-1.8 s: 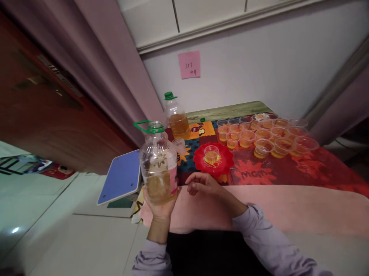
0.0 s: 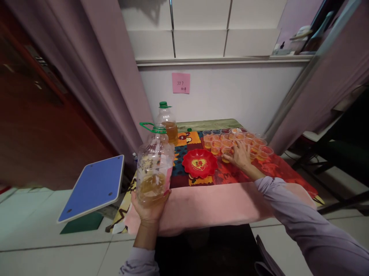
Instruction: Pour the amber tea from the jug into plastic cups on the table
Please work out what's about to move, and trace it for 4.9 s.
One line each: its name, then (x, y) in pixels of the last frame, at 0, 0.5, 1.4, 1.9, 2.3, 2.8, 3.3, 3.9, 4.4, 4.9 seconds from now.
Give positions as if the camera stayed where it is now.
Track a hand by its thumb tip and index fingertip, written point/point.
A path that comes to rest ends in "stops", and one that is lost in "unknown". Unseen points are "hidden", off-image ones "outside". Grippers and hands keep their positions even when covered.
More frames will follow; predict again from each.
clear plastic jug with green handle and pink label: (155, 167) (155, 167) (153, 168) (156, 170) (156, 170) (155, 168) (157, 171) (157, 182) (158, 179) (158, 176)
clear plastic cup: hidden hidden hidden hidden (174, 148) (193, 157) (196, 160) (198, 157) stops
left hand: (134, 192)/(146, 178) (133, 192)/(146, 179) (135, 193)/(149, 181) (136, 194)/(147, 185) (135, 193)/(149, 183) (135, 189)/(150, 181) (134, 191)/(149, 182) (121, 188)/(132, 186) unknown
right hand: (224, 155)/(231, 147) (213, 163)/(217, 155) (198, 156)/(198, 151) (170, 153)/(166, 152) (170, 150)/(170, 150) (195, 157)/(195, 159) (195, 159)/(194, 155) (188, 167)/(183, 167) stops

